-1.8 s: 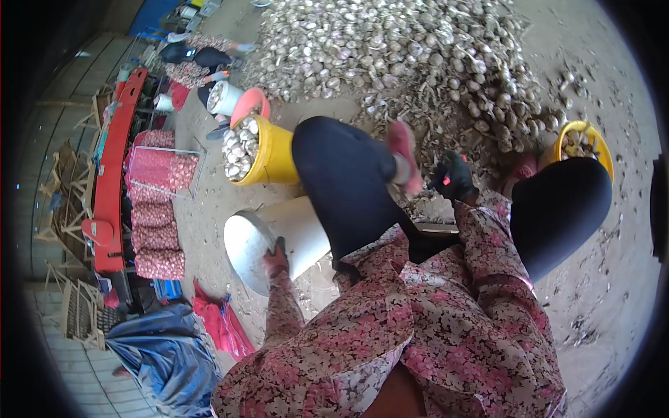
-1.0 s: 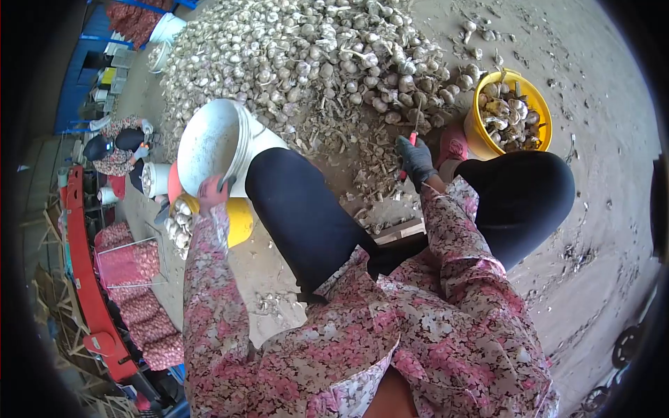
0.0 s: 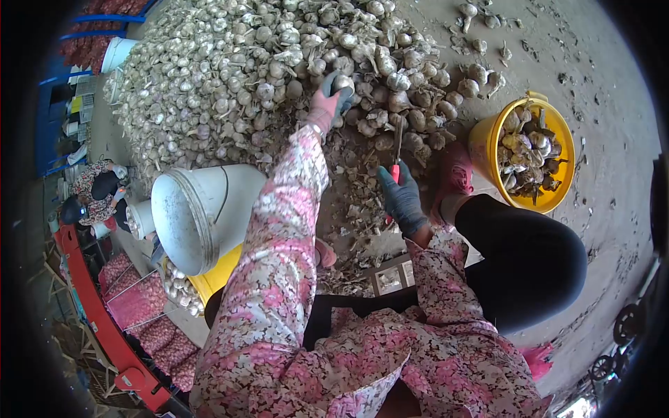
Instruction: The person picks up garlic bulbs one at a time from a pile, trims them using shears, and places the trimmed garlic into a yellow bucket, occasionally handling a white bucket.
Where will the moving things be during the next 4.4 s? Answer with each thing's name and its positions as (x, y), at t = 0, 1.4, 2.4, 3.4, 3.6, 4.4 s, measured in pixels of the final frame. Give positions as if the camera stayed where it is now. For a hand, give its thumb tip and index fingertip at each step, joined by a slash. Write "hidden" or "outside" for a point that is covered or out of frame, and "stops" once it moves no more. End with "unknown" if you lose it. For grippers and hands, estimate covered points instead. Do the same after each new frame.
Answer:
red-handled shears: (396, 165) (341, 249) (367, 210) (360, 247) (335, 264) (369, 232)
garlic bulb: (343, 85) (305, 240) hidden hidden hidden hidden
garlic bulb: hidden hidden (285, 71) (285, 239) (296, 248) (315, 241)
left hand: (344, 90)/(340, 72) (309, 252)/(304, 232) (295, 73)/(281, 64) (285, 246)/(286, 230) (314, 258)/(287, 237) (321, 253)/(304, 231)
right hand: (380, 172)/(390, 162) (336, 265)/(342, 251) (352, 212)/(350, 216) (347, 263)/(353, 245) (341, 275)/(348, 251) (369, 238)/(373, 233)

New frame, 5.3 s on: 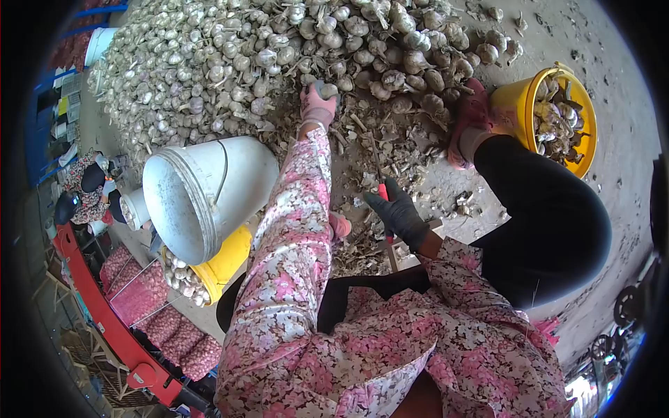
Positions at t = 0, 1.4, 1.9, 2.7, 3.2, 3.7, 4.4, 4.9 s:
red-handled shears: (382, 186) (371, 229) (368, 233) (390, 196) (382, 182) (369, 180) (369, 236) (380, 207)
garlic bulb: (326, 91) (330, 215) (329, 218) (175, 255) hidden hidden hidden hidden
garlic bulb: hidden hidden hidden hidden hidden (313, 146) (332, 222) (336, 208)
left hand: (332, 93)/(321, 82) (327, 219)/(333, 212) (347, 227)/(319, 207) (208, 230)/(209, 203) (269, 53)/(255, 64) (325, 159)/(304, 133) (348, 233)/(329, 213) (341, 223)/(328, 201)
right hand: (367, 197)/(377, 182) (360, 247)/(366, 244) (373, 245)/(381, 212) (377, 196)/(366, 201) (367, 186)/(363, 190) (371, 194)/(384, 158) (371, 253)/(380, 219) (383, 216)/(388, 211)

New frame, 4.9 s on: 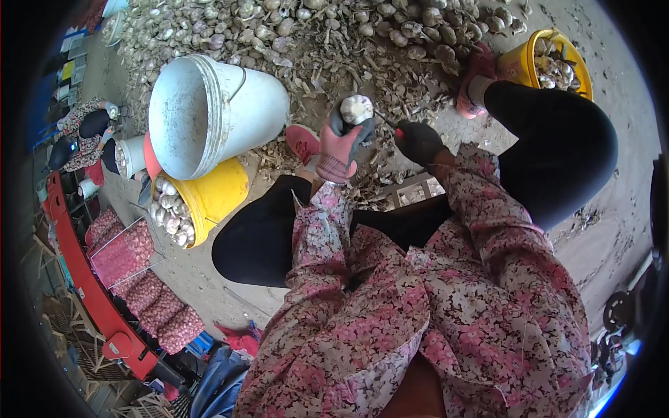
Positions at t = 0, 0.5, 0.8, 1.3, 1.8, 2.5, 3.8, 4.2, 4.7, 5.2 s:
red-handled shears: (394, 129) (403, 101) (401, 103) (389, 80) (399, 130) (396, 105) (402, 123) (385, 124) (394, 130) (403, 107)
garlic bulb: hidden hidden hidden (352, 49) (366, 110) hidden hidden hidden hidden hidden
garlic bulb: hidden hidden hidden hidden hidden hidden (326, 95) (345, 103) (372, 117) (177, 110)
left hand: (360, 124)/(348, 102) (303, 8)/(296, 6) outside (360, 60)/(344, 39) (384, 128)/(359, 96) (296, 14)/(295, 19) (333, 100)/(333, 92) (365, 112)/(341, 90) (376, 129)/(360, 102) (311, 37)/(306, 34)
right hand: (398, 138)/(402, 134) (389, 101)/(385, 108) (388, 102)/(385, 109) (393, 93)/(408, 69) (401, 139)/(405, 136) (380, 106)/(379, 110) (389, 138)/(393, 128) (393, 138)/(399, 105) (396, 135)/(400, 131) (387, 109)/(386, 113)

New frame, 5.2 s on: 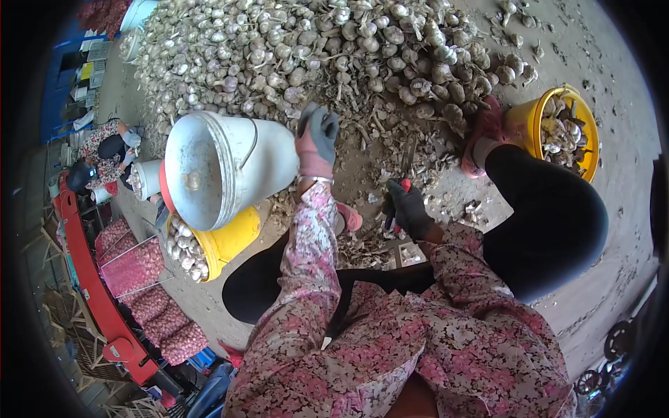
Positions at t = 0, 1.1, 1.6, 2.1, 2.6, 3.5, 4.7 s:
red-handled shears: (406, 180) (389, 199) (409, 199) (393, 198) (406, 173) (387, 191) (404, 179)
garlic bulb: hidden (366, 171) (359, 187) (351, 177) (331, 97) (360, 191) hidden
left hand: (317, 111)/(314, 104) (373, 184)/(356, 161) (364, 193)/(358, 180) (343, 186)/(351, 176) (329, 78)/(330, 83) (364, 181)/(356, 163) (268, 96)/(271, 92)
right hand: (389, 182)/(389, 185) (391, 211)/(403, 189) (406, 203)/(411, 202) (382, 211)/(386, 209) (392, 172)/(389, 175) (375, 202)/(379, 192) (389, 173)/(384, 182)

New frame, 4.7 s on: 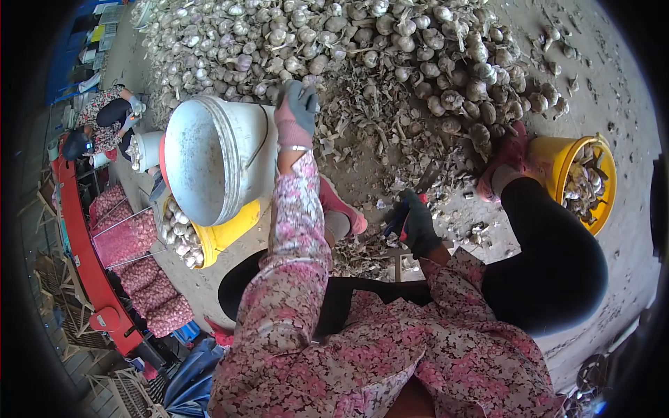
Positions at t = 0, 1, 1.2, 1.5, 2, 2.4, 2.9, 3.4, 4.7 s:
red-handled shears: (421, 199) (404, 198) (412, 218) (406, 235) (414, 213) (407, 198) (406, 191) (404, 195) (412, 202)
garlic bulb: hidden (361, 166) (370, 191) (373, 214) (344, 205) (212, 156) hidden hidden hidden
garlic bulb: hidden hidden hidden hidden hidden hidden hidden (384, 166) (314, 190)
left hand: (286, 87)/(290, 81) (378, 185)/(352, 149) (385, 205)/(366, 174) (387, 232)/(372, 201) (355, 219)/(339, 186) (285, 112)/(290, 107) (312, 89)/(303, 93) (392, 176)/(371, 149) (293, 200)/(308, 176)
right hand: (408, 190)/(400, 197) (406, 212)/(425, 178) (415, 231)/(434, 196) (411, 248)/(419, 224) (409, 220)/(414, 217) (391, 199)/(393, 204) (391, 196)/(399, 191) (396, 207)/(407, 196) (393, 211)/(393, 212)

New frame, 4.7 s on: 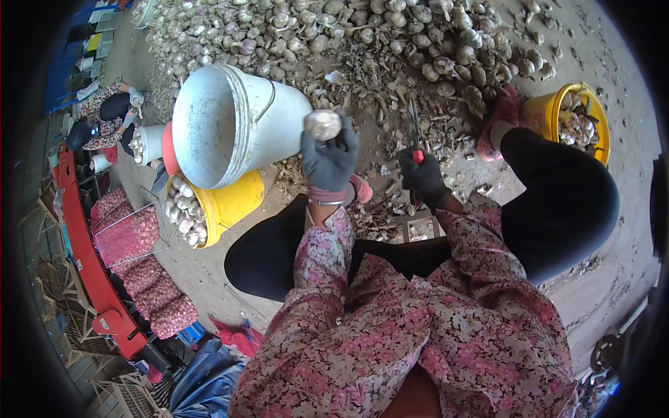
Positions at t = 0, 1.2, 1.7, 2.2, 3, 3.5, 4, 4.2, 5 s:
red-handled shears: (416, 148) (407, 132) (414, 180) (418, 163) (426, 134) (410, 144) (415, 170) (406, 173) (414, 163)
garlic bulb: hidden (373, 111) (381, 161) (271, 134) hidden hidden hidden hidden hidden
garlic bulb: hidden hidden hidden hidden (366, 37) (382, 113) (351, 136) (366, 145) (363, 136)
left hand: (303, 133)/(317, 113) (379, 124)/(362, 98) (392, 177)/(380, 149) (269, 155)/(274, 121) (374, 44)/(362, 33) (387, 120)/(383, 107) (365, 146)/(347, 122) (379, 157)/(354, 125) (370, 149)/(357, 128)
right hand: (398, 158)/(398, 161) (412, 145)/(424, 112) (420, 188)/(423, 174) (408, 168)/(414, 163) (411, 134)/(415, 134) (408, 155)/(419, 143) (404, 185)/(415, 167) (407, 185)/(420, 157) (404, 168)/(407, 174)

